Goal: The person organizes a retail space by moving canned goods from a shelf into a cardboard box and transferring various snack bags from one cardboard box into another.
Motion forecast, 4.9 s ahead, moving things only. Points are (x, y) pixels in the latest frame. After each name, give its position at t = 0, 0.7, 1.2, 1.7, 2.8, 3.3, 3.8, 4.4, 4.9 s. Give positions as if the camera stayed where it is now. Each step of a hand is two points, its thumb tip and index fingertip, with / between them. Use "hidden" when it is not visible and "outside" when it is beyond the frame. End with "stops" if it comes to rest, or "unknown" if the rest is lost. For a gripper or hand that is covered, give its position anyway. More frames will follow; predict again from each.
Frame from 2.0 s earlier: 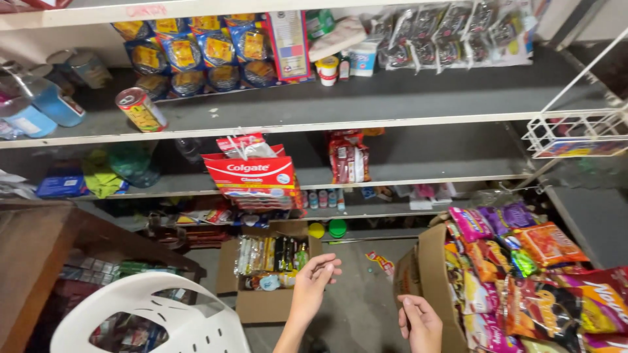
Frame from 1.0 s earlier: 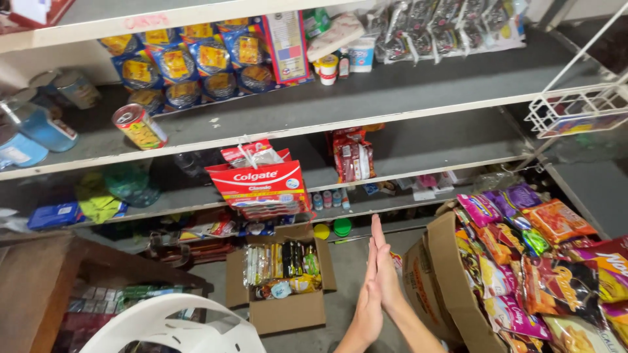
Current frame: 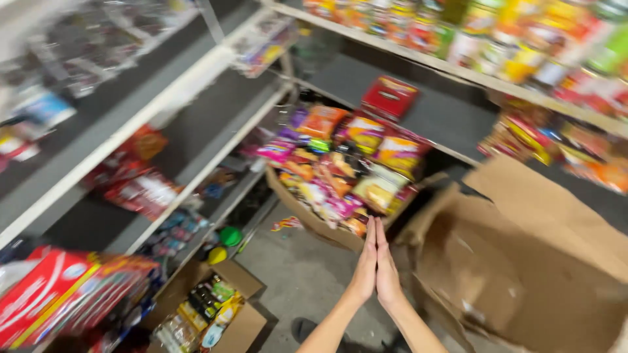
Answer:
black Piattos chip bag: (343, 167) (343, 167) (343, 167) (336, 161) (419, 187) (508, 231) (512, 263) (522, 267) (512, 261)
left hand: (371, 241)/(372, 217) (484, 264)/(482, 245) (366, 202)/(367, 199) (324, 154)/(312, 138) (405, 183)/(396, 160) (493, 235)/(476, 195) (487, 263)/(477, 235) (496, 268)/(489, 245) (486, 265)/(481, 249)
right hand: (384, 242)/(379, 220) (499, 268)/(487, 248) (367, 210)/(368, 195) (343, 178)/(350, 181) (437, 199)/(434, 197) (533, 241)/(518, 237) (538, 269)/(524, 266) (539, 276)/(526, 271) (522, 268)/(514, 266)

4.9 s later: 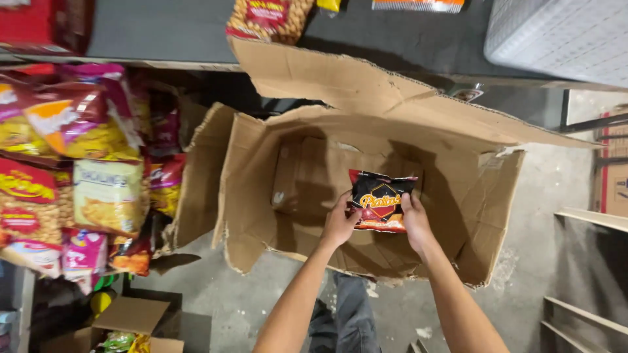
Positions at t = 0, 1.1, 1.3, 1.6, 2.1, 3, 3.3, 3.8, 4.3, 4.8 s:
black Piattos chip bag: (381, 202) (365, 192) (363, 196) (365, 199) (363, 196) (379, 217) stops
red Nagaraya nut bag: (25, 201) (25, 201) (25, 201) (25, 201) (25, 201) (25, 201) (25, 201) (25, 201) (25, 201) (18, 224)
left hand: (360, 212)/(351, 190) (354, 208)/(345, 183) (354, 209)/(346, 182) (355, 213)/(349, 185) (349, 212)/(347, 183) (348, 224)/(346, 204) (346, 230)/(341, 214) (282, 233)/(285, 212) (105, 288)/(124, 260) (25, 246)/(6, 231)
right hand: (406, 193)/(400, 189) (381, 186)/(376, 188) (379, 191)/(375, 192) (381, 195)/(377, 197) (384, 200)/(384, 192) (373, 218)/(370, 216) (356, 230)/(349, 217) (302, 226)/(289, 215) (137, 261)/(131, 251) (69, 247)/(86, 232)

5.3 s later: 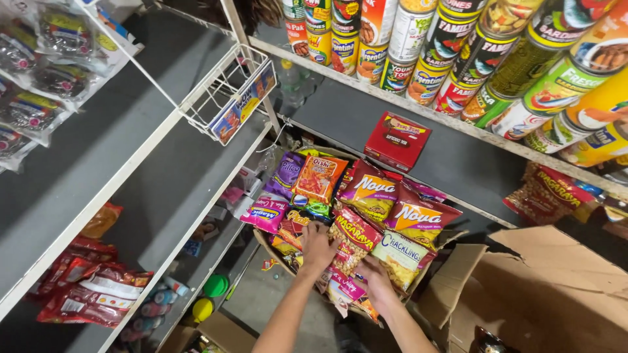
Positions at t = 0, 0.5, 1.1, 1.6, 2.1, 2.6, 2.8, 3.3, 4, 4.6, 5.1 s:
red Nagaraya nut bag: (351, 240) (373, 250) (509, 332) outside outside (511, 342) (496, 326) (473, 312) (458, 305) (477, 347) (477, 347)
left hand: (339, 241)/(328, 229) (367, 252)/(355, 244) (525, 334)/(521, 327) outside outside (514, 351)/(507, 332) (498, 335)/(491, 312) (477, 323)/(469, 299) (455, 321)/(450, 292) (461, 331)/(456, 316) outside
right hand: (359, 267)/(362, 255) (391, 266)/(388, 255) outside outside outside outside (516, 347)/(514, 340) (489, 331)/(488, 323) (476, 324)/(472, 316) (487, 347)/(480, 341) outside

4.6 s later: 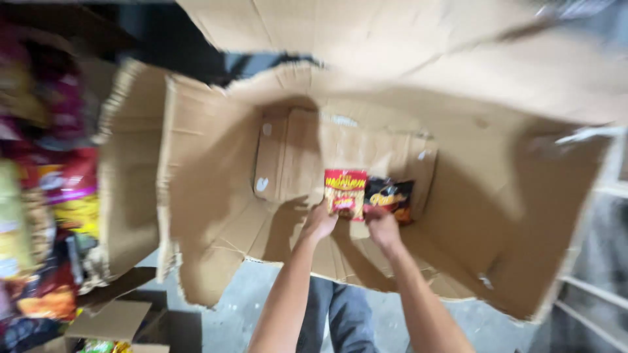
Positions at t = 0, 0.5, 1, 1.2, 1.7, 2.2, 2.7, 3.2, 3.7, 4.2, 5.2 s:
maroon Nova chip bag: (20, 83) (20, 83) (20, 83) (20, 83) (20, 83) (20, 83) (20, 83) (20, 83) (16, 66) (28, 86) (87, 325)
left hand: (335, 215)/(329, 199) (361, 254)/(357, 245) (322, 314)/(335, 298) (280, 345)/(291, 320) outside outside outside outside outside outside outside
right hand: (371, 218)/(363, 214) (371, 276)/(366, 268) (381, 334)/(374, 311) (361, 352)/(354, 332) outside outside/(53, 331) outside outside/(11, 120) outside/(52, 58) (21, 80)/(63, 74) (105, 335)/(120, 310)

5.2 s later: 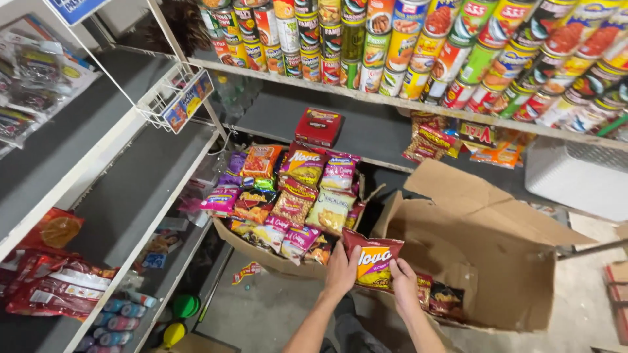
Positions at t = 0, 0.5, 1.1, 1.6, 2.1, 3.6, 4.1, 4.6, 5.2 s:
maroon Nova chip bag: (373, 262) (430, 286) (503, 300) (487, 280) (416, 264) (394, 242) (398, 261) (406, 282) (406, 282)
left hand: (357, 249)/(344, 239) (422, 267)/(408, 257) (500, 282)/(482, 276) (480, 262)/(470, 257) (411, 255)/(405, 252) (392, 242)/(378, 229) (404, 266)/(399, 261) (424, 296)/(420, 284) (418, 289)/(413, 279)
right hand: (392, 261)/(387, 259) (452, 286)/(439, 284) (537, 299)/(520, 296) (514, 277)/(504, 276) (433, 268)/(431, 263) (410, 250)/(408, 242) (420, 273)/(419, 263) (460, 300)/(455, 290) (450, 289)/(436, 280)

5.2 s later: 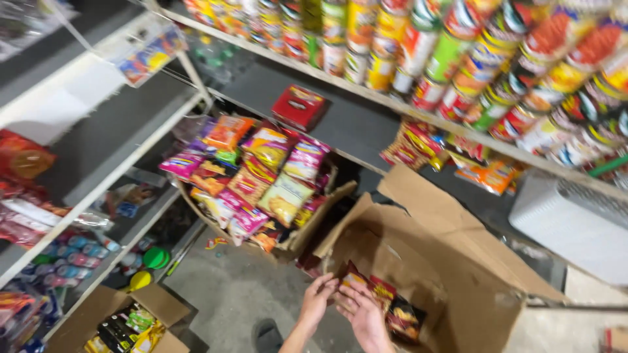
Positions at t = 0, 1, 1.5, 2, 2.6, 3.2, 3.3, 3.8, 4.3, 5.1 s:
maroon Nova chip bag: (268, 146) (268, 146) (268, 146) (268, 146) (262, 144) (273, 162) (278, 170) (315, 240) (348, 331) (391, 315)
left hand: (330, 286)/(332, 276) (209, 233)/(215, 222) (216, 187)/(220, 178) (230, 147)/(229, 137) (243, 138)/(235, 122) (254, 134)/(252, 139) (260, 140)/(254, 137) (305, 206)/(306, 211) (347, 307)/(340, 289) (383, 285)/(381, 278)
right hand: (358, 293)/(351, 282) (251, 235)/(248, 226) (260, 183)/(257, 178) (271, 160)/(271, 159) (260, 147)/(273, 150) (281, 157)/(287, 162) (288, 165)/(289, 168) (329, 248)/(329, 245) (370, 348)/(369, 342) (412, 326)/(406, 323)

